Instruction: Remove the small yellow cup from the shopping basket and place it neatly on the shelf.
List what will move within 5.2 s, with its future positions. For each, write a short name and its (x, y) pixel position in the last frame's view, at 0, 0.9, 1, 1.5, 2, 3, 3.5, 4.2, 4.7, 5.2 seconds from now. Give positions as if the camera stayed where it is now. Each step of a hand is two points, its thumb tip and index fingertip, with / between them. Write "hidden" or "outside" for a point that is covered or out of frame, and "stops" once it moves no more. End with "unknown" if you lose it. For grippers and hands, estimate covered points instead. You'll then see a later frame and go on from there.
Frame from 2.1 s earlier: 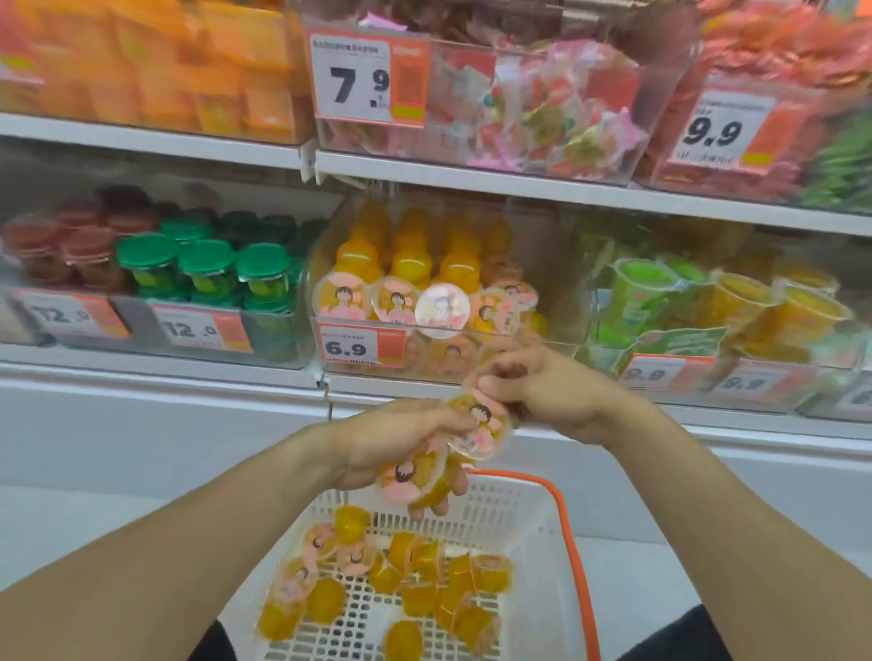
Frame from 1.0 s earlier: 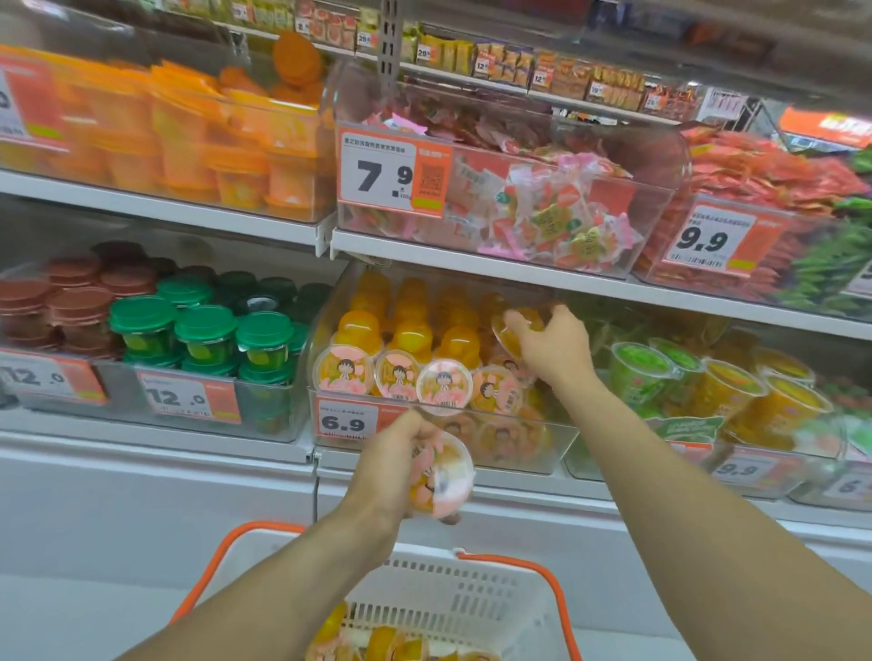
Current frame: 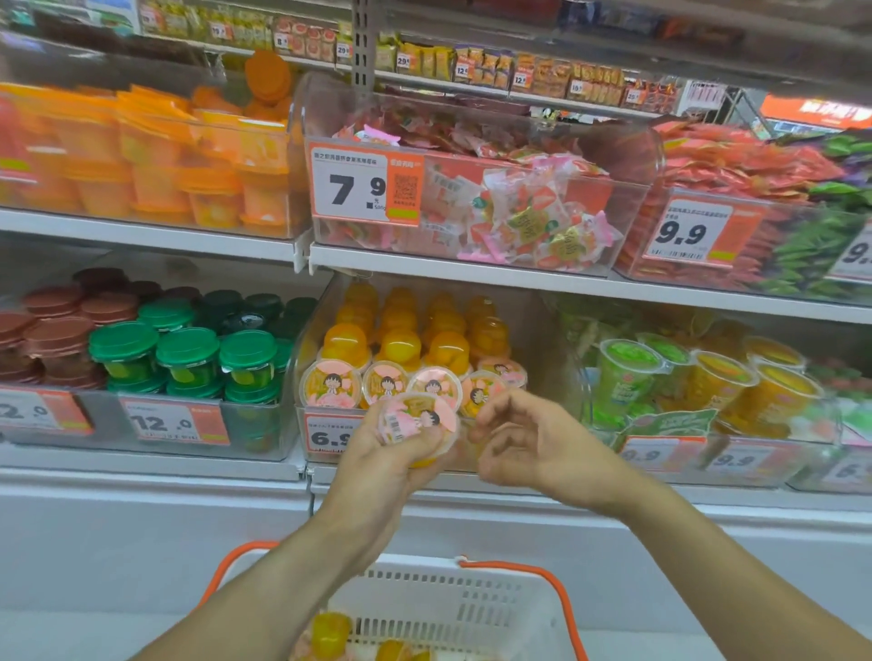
yellow jelly cup with pink lid: (417, 427) (519, 338) (511, 349) (509, 354) (497, 356) hidden hidden (497, 359) stops
yellow jelly cup with pink lid: hidden hidden hidden hidden hidden outside outside (489, 517) (475, 497) (490, 479)
yellow jelly cup with pink lid: hidden hidden hidden hidden hidden outside outside (417, 588) (410, 534) (426, 529)
left hand: (448, 436)/(430, 398) (452, 454)/(463, 412) (451, 458)/(465, 426) (453, 463)/(466, 456) (455, 471)/(470, 468) outside outside (493, 516)/(472, 567) (461, 478)/(458, 491) (467, 493)/(470, 473)
right hand: (479, 478)/(477, 432) (512, 307)/(525, 313) (494, 328)/(524, 327) (500, 350)/(520, 335) (490, 343)/(511, 340) outside outside (477, 538)/(480, 470) (496, 491)/(502, 494) (503, 484)/(517, 470)

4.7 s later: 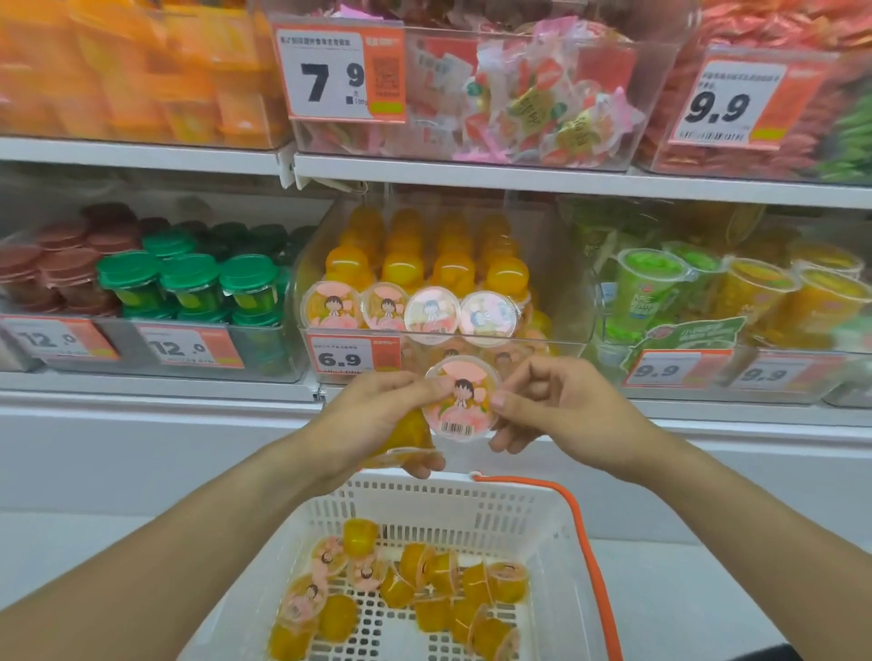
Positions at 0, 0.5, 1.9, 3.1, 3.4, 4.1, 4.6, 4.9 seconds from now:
yellow jelly cup with pink lid: (462, 398) (480, 383) hidden hidden hidden hidden hidden hidden
yellow jelly cup with pink lid: (406, 439) (424, 437) (420, 409) (468, 414) (478, 386) (511, 327) (531, 292) (541, 273)
left hand: (455, 385)/(457, 402) (465, 403)/(470, 386) (419, 360)/(449, 366) (472, 364)/(494, 392) (448, 326)/(479, 362) (422, 339)/(446, 381) (437, 380)/(441, 406) (390, 535)/(382, 527)
right hand: (493, 399)/(501, 404) (502, 394)/(517, 381) (533, 224)/(541, 216) (493, 385)/(498, 377) (501, 365)/(511, 371) (543, 263)/(545, 263) (540, 271)/(529, 263) (432, 558)/(420, 536)

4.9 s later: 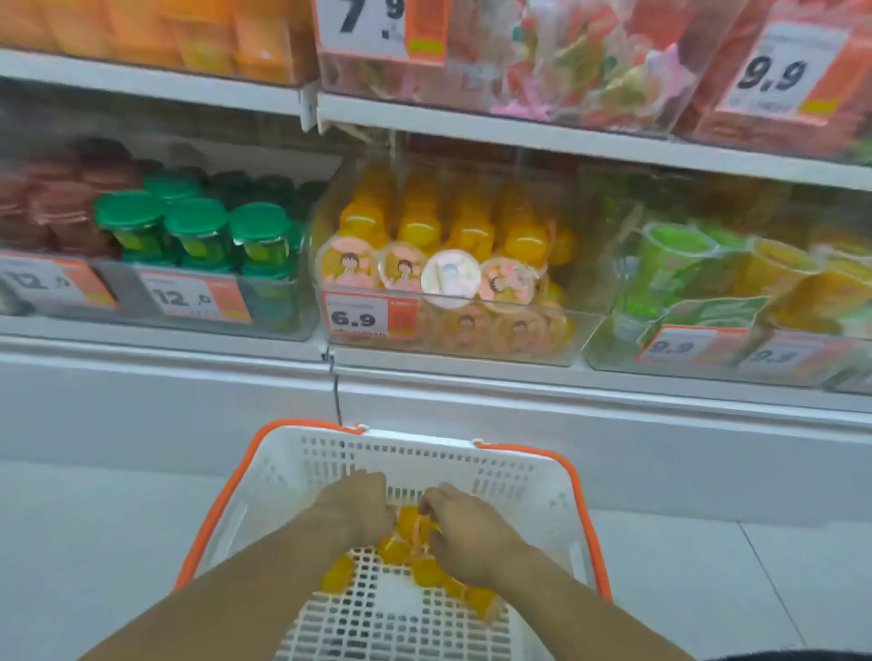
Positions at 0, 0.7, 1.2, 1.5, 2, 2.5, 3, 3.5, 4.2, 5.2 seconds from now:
yellow jelly cup with pink lid: (481, 601) (475, 589) outside (439, 532) (498, 392) (487, 325) (580, 247) (550, 276) (570, 258) hidden
yellow jelly cup with pink lid: (337, 574) (338, 565) (375, 605) (361, 563) (437, 438) (480, 398) (471, 393) (469, 399) (485, 374) (601, 272)
left hand: (392, 500)/(384, 492) (365, 575)/(321, 568) (379, 592)/(367, 589) (380, 532)/(381, 569) (479, 365)/(490, 379) (480, 328)/(502, 341) (460, 331)/(482, 358) (459, 339)/(483, 362) (480, 311)/(525, 331) (495, 256)/(503, 247)
right hand: (435, 523)/(422, 502) (466, 599)/(493, 567) outside (406, 508)/(422, 532) (458, 358)/(490, 403) (502, 333)/(508, 319) (587, 239)/(590, 234) (570, 260)/(568, 262) (488, 379)/(494, 356) (589, 277)/(611, 275)

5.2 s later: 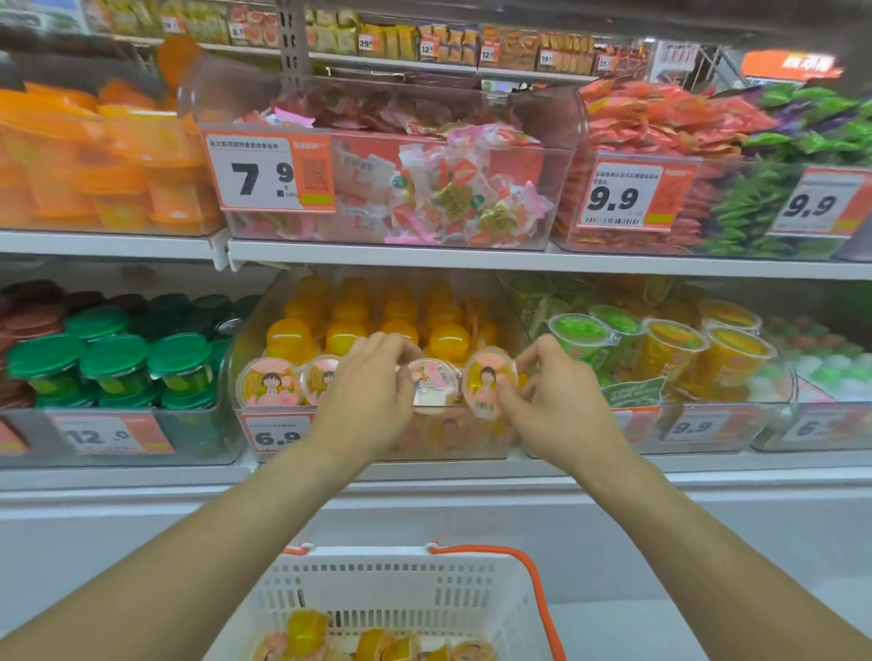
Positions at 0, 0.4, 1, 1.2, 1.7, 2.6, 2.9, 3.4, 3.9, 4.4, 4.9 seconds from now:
yellow jelly cup with pink lid: (488, 382) (494, 366) (481, 380) (485, 376) (485, 369) (498, 366) (487, 371) (477, 382) (486, 384) (486, 386) hidden
left hand: (408, 363)/(416, 352) (430, 374)/(419, 353) (434, 369)/(461, 361) (438, 367)/(458, 349) (462, 362)/(482, 331) (484, 358)/(493, 333) (475, 368)/(495, 344) (479, 369)/(487, 343) (476, 358)/(490, 323) (485, 367)/(474, 337) (411, 373)/(407, 352)
right hand: (496, 375)/(515, 372) (493, 344)/(510, 350) (483, 371)/(506, 358) (487, 372)/(498, 357) (481, 365)/(489, 347) (492, 368)/(496, 352) (489, 366)/(495, 363) (475, 365)/(491, 368) (489, 374)/(489, 370) (489, 382)/(499, 377) (456, 381)/(445, 371)

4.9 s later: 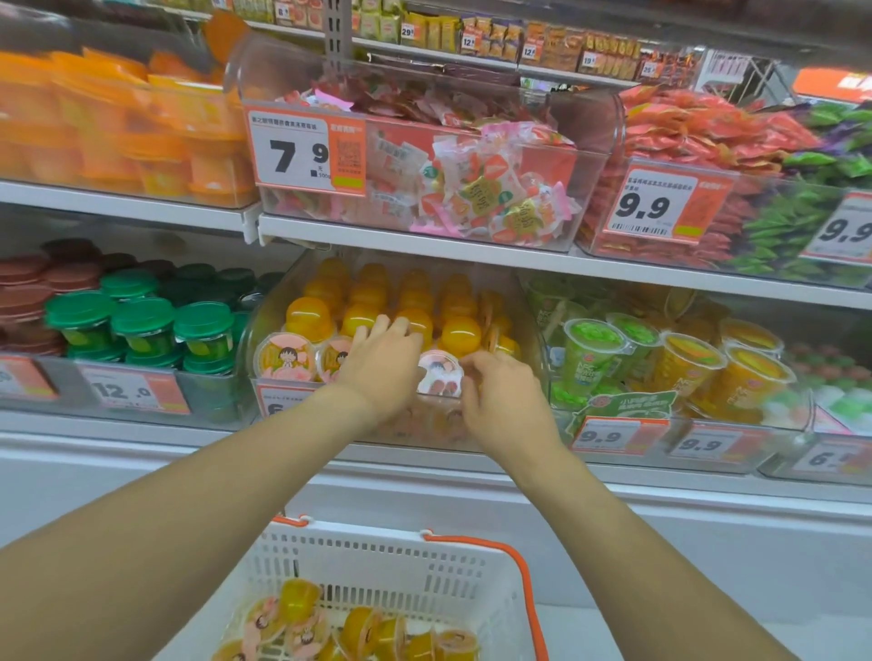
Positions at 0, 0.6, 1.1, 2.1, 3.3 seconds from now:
yellow jelly cup with pink lid: hidden hidden hidden outside (320, 540)
yellow jelly cup with pink lid: hidden hidden hidden outside (204, 585)
left hand: (423, 362)/(421, 341) (401, 364)/(409, 341) (409, 350)/(419, 328) outside/(248, 660) (302, 514)/(270, 586)
right hand: (466, 374)/(456, 363) (436, 376)/(450, 356) (478, 366)/(478, 352) outside (342, 509)/(345, 509)

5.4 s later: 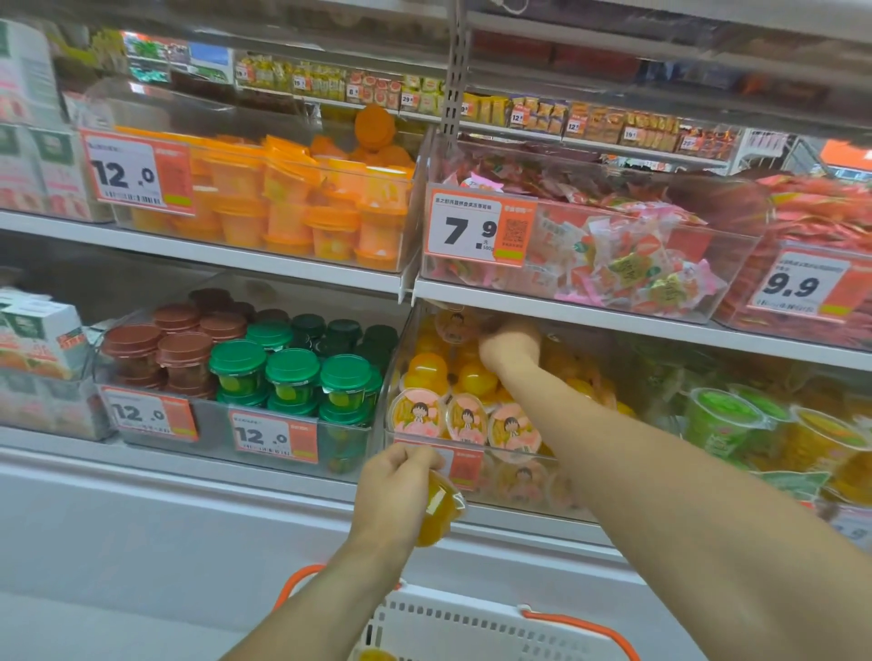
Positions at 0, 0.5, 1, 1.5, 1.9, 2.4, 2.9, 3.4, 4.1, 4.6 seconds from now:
yellow jelly cup with pink lid: (436, 507) (461, 481) (516, 371) (503, 332) stops
yellow jelly cup with pink lid: outside outside outside outside outside outside outside outside (403, 624) (474, 542)
yellow jelly cup with pink lid: outside outside outside outside outside outside outside outside (470, 591) (526, 492)
left hand: (440, 450)/(445, 452) (445, 444)/(433, 424) (463, 443)/(468, 427) (463, 456)/(472, 450) (464, 462)/(476, 458) (389, 655)/(375, 646) outside outside (481, 572)/(444, 589) (508, 465)/(502, 497)
right hand: (493, 338)/(492, 345) (471, 476)/(470, 476) (536, 373)/(542, 372) (530, 336)/(532, 335) (542, 351)/(541, 350) (464, 659)/(459, 656) outside outside (462, 617)/(470, 578) (501, 531)/(506, 448)

